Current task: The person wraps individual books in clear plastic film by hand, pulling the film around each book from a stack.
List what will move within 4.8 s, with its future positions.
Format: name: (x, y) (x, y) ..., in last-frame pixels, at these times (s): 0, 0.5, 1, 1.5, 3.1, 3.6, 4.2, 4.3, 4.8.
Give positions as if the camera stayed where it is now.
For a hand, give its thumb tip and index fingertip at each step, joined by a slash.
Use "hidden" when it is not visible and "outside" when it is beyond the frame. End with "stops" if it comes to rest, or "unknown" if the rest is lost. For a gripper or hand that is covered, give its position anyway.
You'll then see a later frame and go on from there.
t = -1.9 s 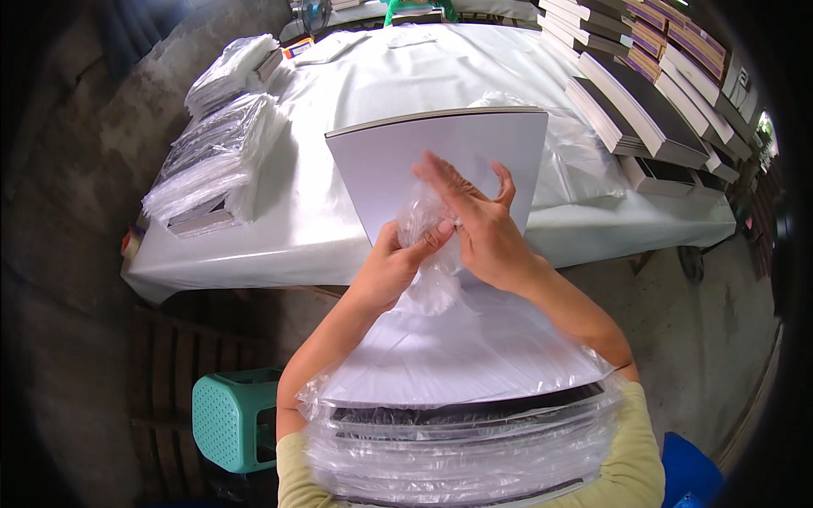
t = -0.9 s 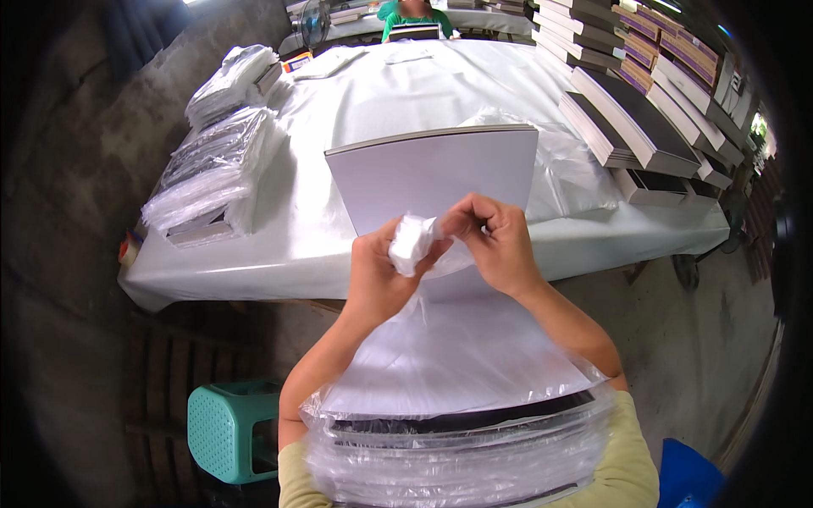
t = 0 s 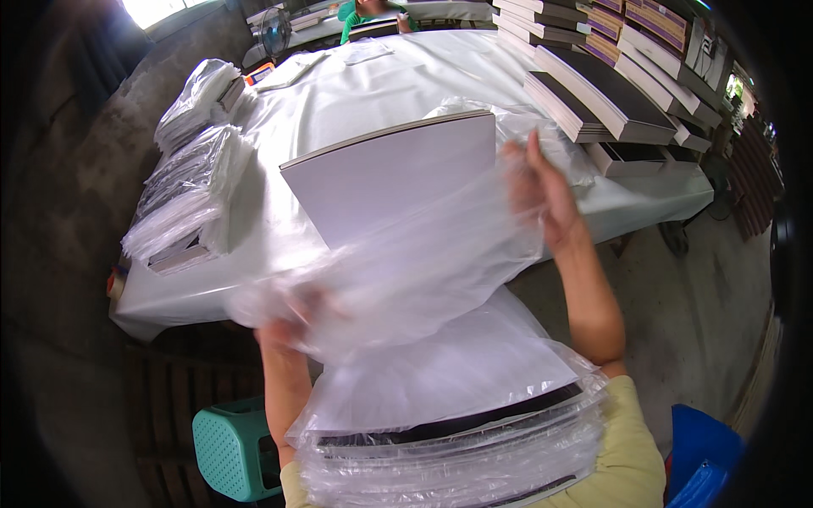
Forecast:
thin book with white and black covers: (400, 190) (400, 190) (400, 190) (396, 220) (434, 361) stops
clear plastic bag: (406, 269) (358, 295) (383, 266) (392, 207) (435, 366) stops
bunch of clear plastic bags: (273, 309) (231, 281) (285, 275) (303, 247) (260, 295) (372, 266) (367, 269) (369, 269) (248, 285)
left hand: (310, 365)/(309, 335) (229, 311)/(250, 268) (226, 298)/(270, 248) (292, 218)/(281, 180) (214, 264)/(226, 206) (367, 247)/(374, 241) (366, 238)/(358, 231) (368, 238)/(356, 234) (216, 251)/(199, 240)
right hand: (532, 145)/(508, 171) (510, 278)/(481, 241) (553, 278)/(518, 222) (510, 196)/(505, 147) (468, 263)/(454, 228) (407, 213)/(412, 220) (403, 232)/(402, 191) (398, 236)/(400, 186) (456, 194)/(454, 190)

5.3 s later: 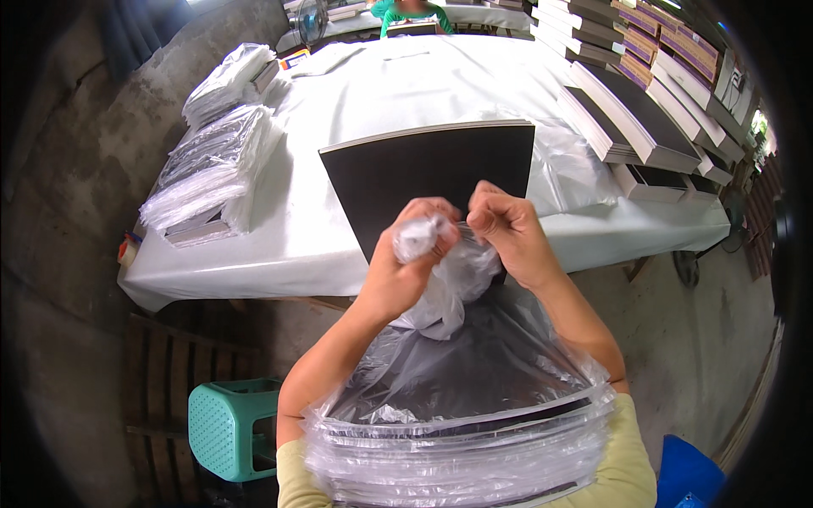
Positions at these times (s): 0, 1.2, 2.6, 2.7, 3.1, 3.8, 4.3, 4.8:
thin book with white and black covers: (432, 184) (432, 184) (437, 254) (417, 266) (453, 265) (460, 350) stops
clear plastic bag: (451, 267) (464, 294) (433, 240) (409, 238) (453, 269) (460, 354) stops
bunch of clear plastic bags: (422, 254) (315, 311) (299, 287) (287, 273) (350, 299) (324, 291) (404, 243) (326, 260)
left hand: (453, 233)/(451, 232) (380, 355)/(409, 328) (314, 270)/(312, 247) (305, 252)/(315, 238) (361, 267)/(371, 251) (288, 253)/(352, 224) (415, 226)/(414, 207) (287, 213)/(301, 205)
right hand: (471, 213)/(472, 234) (532, 344)/(493, 325) (568, 203)/(567, 177) (576, 200)/(573, 182) (557, 257)/(551, 243) (523, 270)/(518, 258) (454, 208)/(437, 189) (488, 176)/(491, 134)

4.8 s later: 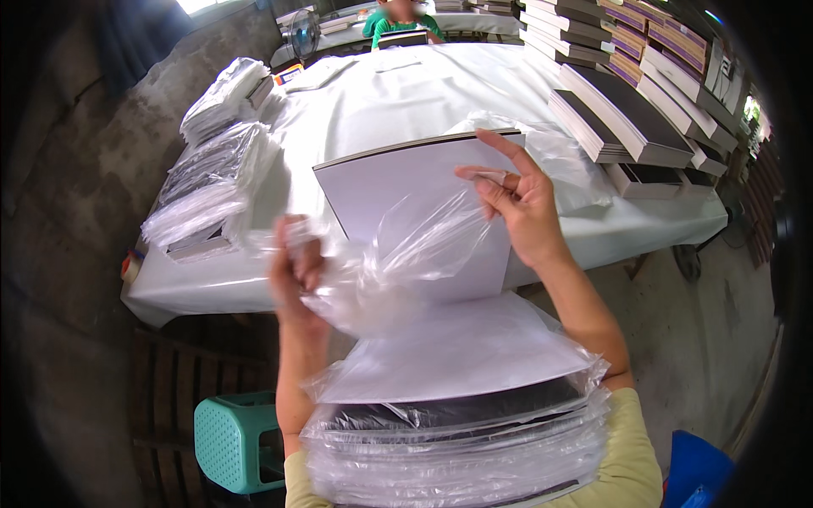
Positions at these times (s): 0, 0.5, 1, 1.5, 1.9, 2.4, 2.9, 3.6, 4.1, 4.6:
thin book with white and black covers: (422, 210) (422, 210) (422, 210) (422, 210) (422, 210) (422, 210) (443, 234) (444, 318) (458, 355) (458, 355)
clear plastic bag: (400, 260) (438, 257) (472, 259) (492, 272) (534, 277) (435, 252) (445, 213) (444, 318) (458, 359) (458, 359)
bunch of clear plastic bags: (324, 273) (409, 258) (380, 291) (357, 304) (373, 330) (315, 268) (293, 260) (365, 296) (326, 272) (381, 259)
left hand: (285, 229)/(298, 221) (458, 236)/(443, 210) (396, 334)/(422, 293) (353, 337)/(355, 287) (375, 350)/(395, 312) (326, 272)/(326, 235) (302, 242)/(300, 219) (379, 307)/(383, 300) (269, 251)/(331, 209) (390, 231)/(400, 228)
right hand: (475, 185)/(477, 144) (459, 204)/(462, 218) (532, 141)/(536, 175) (550, 260)/(514, 249) (545, 260)/(514, 225) (532, 229)/(524, 184) (545, 184)/(538, 151) (517, 287)/(514, 282) (518, 257)/(514, 242) (435, 197)/(430, 198)

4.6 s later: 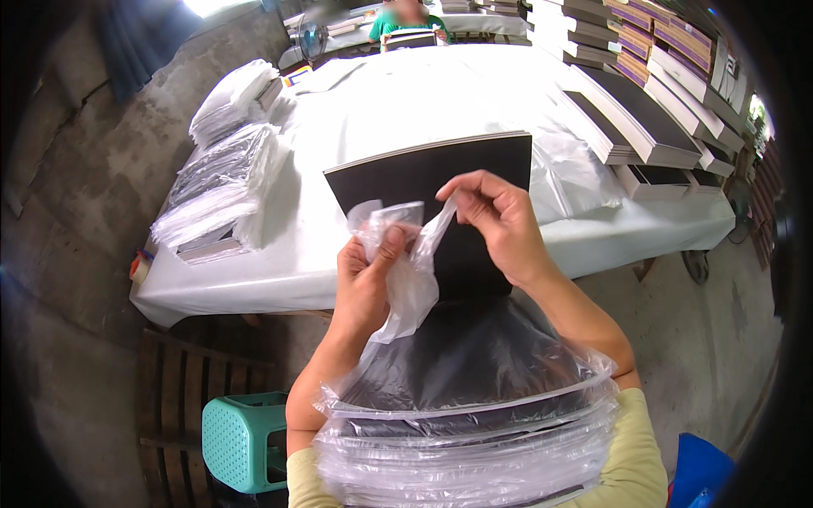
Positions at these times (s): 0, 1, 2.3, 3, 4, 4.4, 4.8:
thin book with white and black covers: (432, 197) (432, 197) (432, 197) (432, 197) (438, 223) (449, 247) (451, 276)
clear plastic bag: (419, 248) (441, 252) (483, 271) (535, 278) (438, 212) (453, 241) (451, 259)
bunch of clear plastic bags: (396, 260) (412, 264) (360, 320) (402, 344) (367, 284) (354, 290) (335, 305)
left hand: (406, 233)/(415, 230) (426, 240)/(416, 230) (353, 359)/(396, 284) (397, 370)/(415, 310) (332, 224)/(320, 191) (330, 252)/(317, 237) (328, 276)/(340, 256)
right hand: (451, 199)/(445, 200) (464, 215)/(461, 189) (590, 149)/(593, 174) (578, 274)/(542, 254) (529, 185)/(534, 148) (550, 205)/(565, 191) (584, 231)/(580, 212)

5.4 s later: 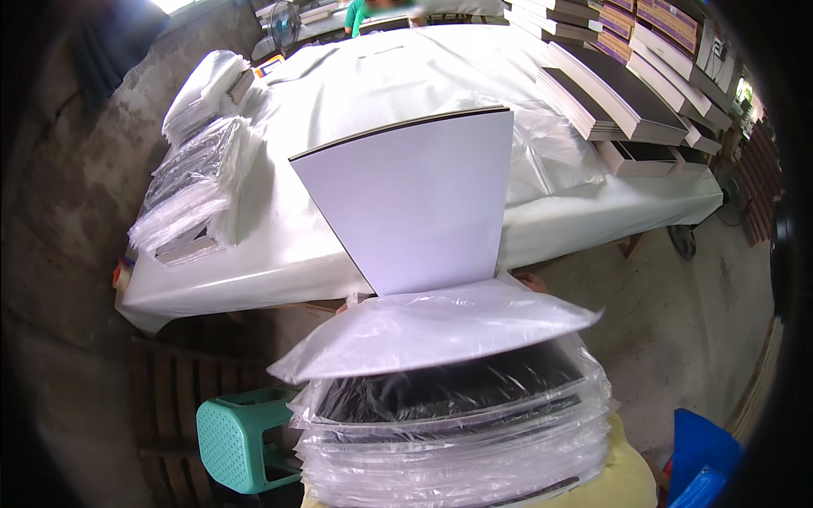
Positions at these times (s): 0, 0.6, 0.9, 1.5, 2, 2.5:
thin book with white and black covers: (438, 328) (439, 347) stops
clear plastic bag: (438, 330) (440, 351) stops
bunch of clear plastic bags: (356, 301) (367, 257) (377, 247) (407, 239) (408, 221) (423, 236)
left hand: (356, 299)/(355, 295) (341, 237)/(359, 171) (361, 211)/(382, 214) (399, 220)/(397, 197) (431, 236)/(392, 172) (432, 215)/(428, 206)
right hand: (513, 279)/(512, 276) (401, 227)/(400, 214) (425, 195)/(433, 196) (429, 188)/(430, 151) (446, 190)/(449, 183) (459, 179)/(463, 150)

